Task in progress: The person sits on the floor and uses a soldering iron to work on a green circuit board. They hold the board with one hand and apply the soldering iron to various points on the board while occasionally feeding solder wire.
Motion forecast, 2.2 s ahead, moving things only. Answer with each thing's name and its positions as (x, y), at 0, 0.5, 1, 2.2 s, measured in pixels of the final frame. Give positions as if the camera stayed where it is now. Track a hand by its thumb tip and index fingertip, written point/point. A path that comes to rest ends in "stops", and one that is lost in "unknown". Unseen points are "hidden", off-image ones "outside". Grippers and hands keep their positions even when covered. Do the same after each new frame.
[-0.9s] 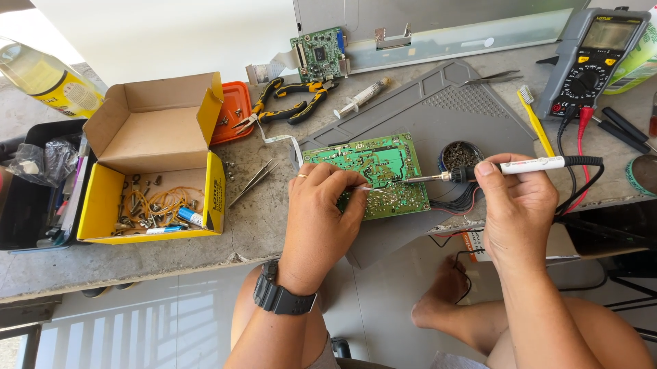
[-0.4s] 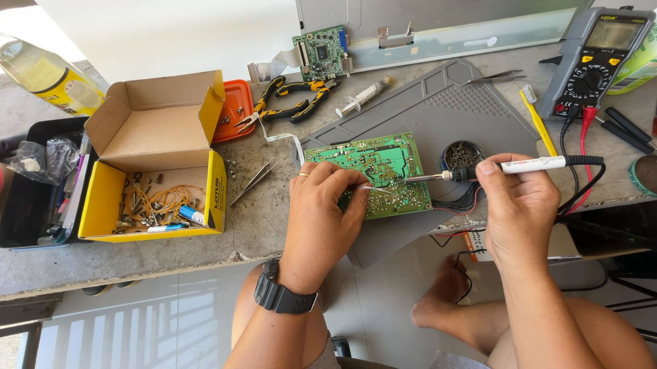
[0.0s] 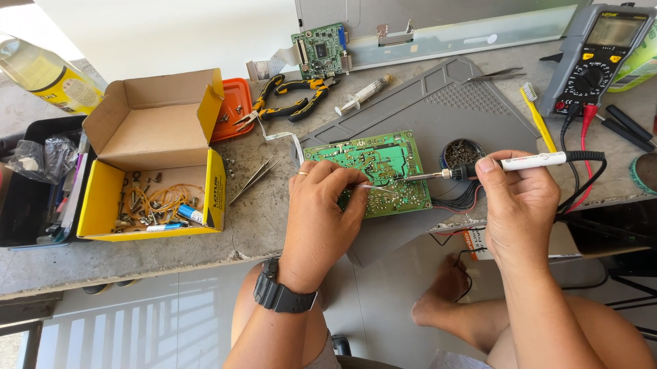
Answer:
white-handled soldering iron: (507, 164) (506, 164) (511, 165) (543, 162)
right hand: (484, 160)/(491, 160) (482, 160)/(489, 160) (489, 161)/(493, 161) (519, 153)/(530, 150)

